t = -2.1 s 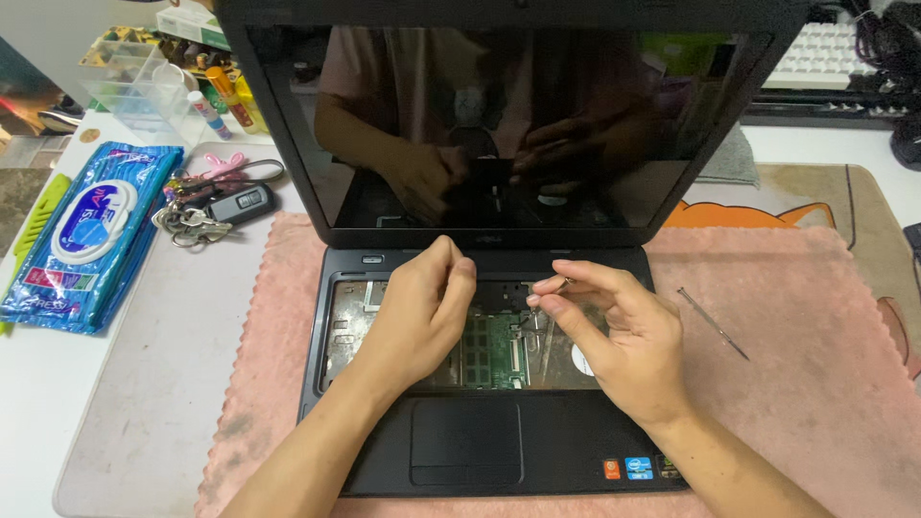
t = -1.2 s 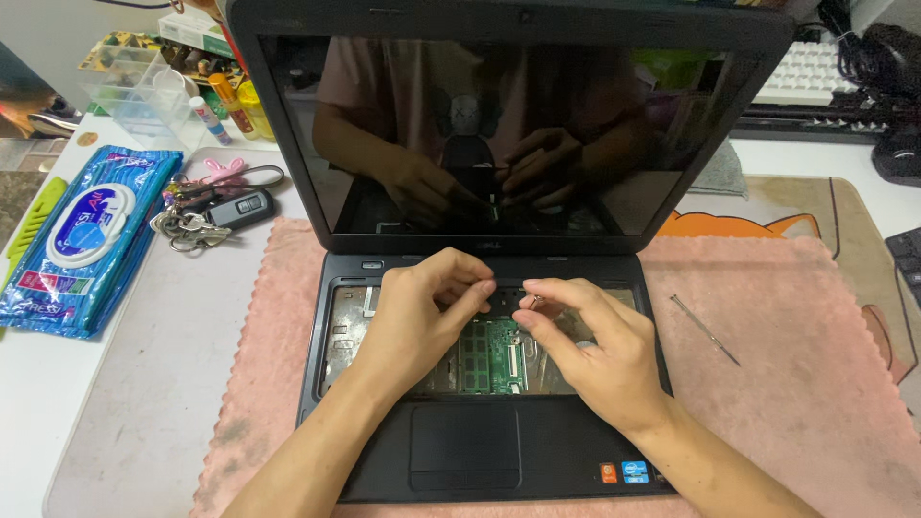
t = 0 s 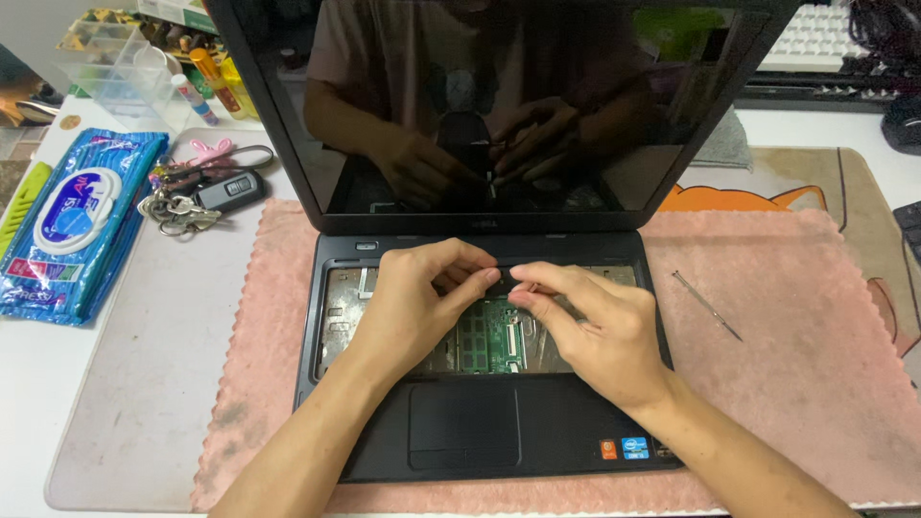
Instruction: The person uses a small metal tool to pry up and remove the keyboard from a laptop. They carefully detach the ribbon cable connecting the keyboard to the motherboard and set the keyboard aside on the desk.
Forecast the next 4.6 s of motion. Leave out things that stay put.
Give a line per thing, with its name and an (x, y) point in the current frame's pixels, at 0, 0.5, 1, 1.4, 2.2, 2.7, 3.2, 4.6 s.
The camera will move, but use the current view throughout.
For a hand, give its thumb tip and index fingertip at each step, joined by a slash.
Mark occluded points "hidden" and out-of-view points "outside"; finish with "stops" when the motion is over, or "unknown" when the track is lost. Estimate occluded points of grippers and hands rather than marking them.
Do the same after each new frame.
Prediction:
left hand: (490, 280)/(496, 272) (496, 281)/(499, 275) (503, 317)/(504, 311) (504, 318)/(503, 310) (504, 323)/(504, 319) (503, 320)/(506, 320) (503, 320)/(503, 321) (508, 345)/(513, 332)
right hand: (521, 296)/(514, 280) (525, 291)/(503, 261) (516, 298)/(514, 260) (527, 291)/(514, 262) (536, 288)/(520, 260) (529, 289)/(511, 266) (536, 306)/(524, 280) (544, 303)/(523, 288)

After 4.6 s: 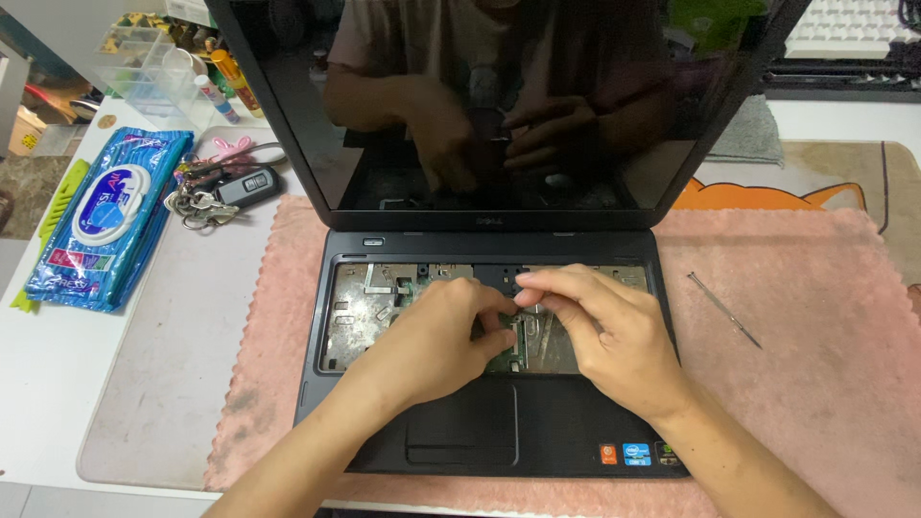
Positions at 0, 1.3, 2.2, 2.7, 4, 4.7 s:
small metal precision screwdriver: (530, 302) (588, 265) (589, 267) (588, 266) (591, 265) (571, 238)
left hand: (511, 344)/(517, 331) (514, 322)/(519, 318) (491, 313)/(501, 330) (487, 326)/(496, 339) (474, 324)/(499, 333) (345, 264)/(364, 260)
right hand: (544, 303)/(522, 288) (599, 272)/(607, 226) (597, 274)/(602, 234) (597, 274)/(604, 234) (598, 275)/(609, 234) (570, 255)/(574, 215)

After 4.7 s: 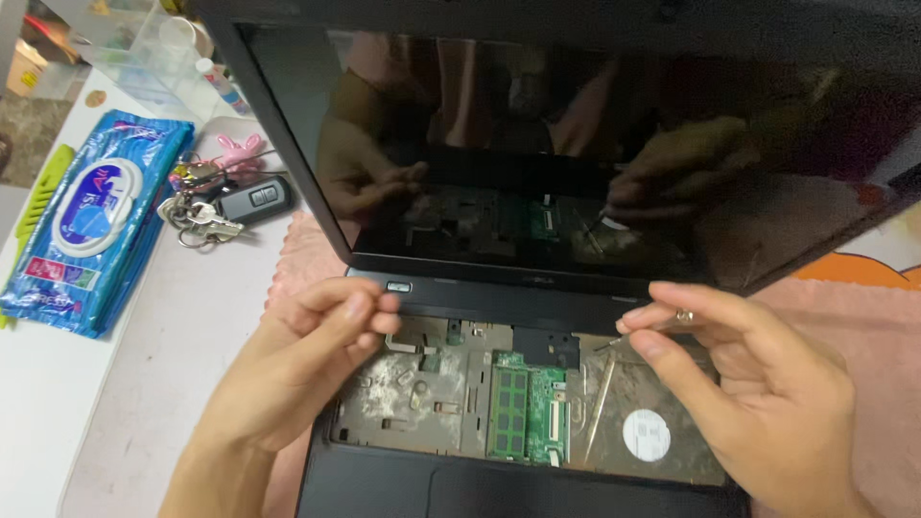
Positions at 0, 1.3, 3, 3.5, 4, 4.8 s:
black Dell laptop: (535, 291) (535, 291) (539, 338) (520, 375) stops
small metal precision screwdriver: (648, 329) (491, 293) hidden (917, 381) (899, 384) (876, 389)
left hand: (364, 310)/(386, 303) (287, 263)/(315, 243) (363, 181)/(364, 203) (504, 150)/(505, 138) (510, 122)/(533, 105) (511, 135)/(540, 130)
right hand: (643, 349)/(657, 303) (484, 305)/(484, 278) (865, 401)/(874, 430) (770, 324)/(756, 275) unknown

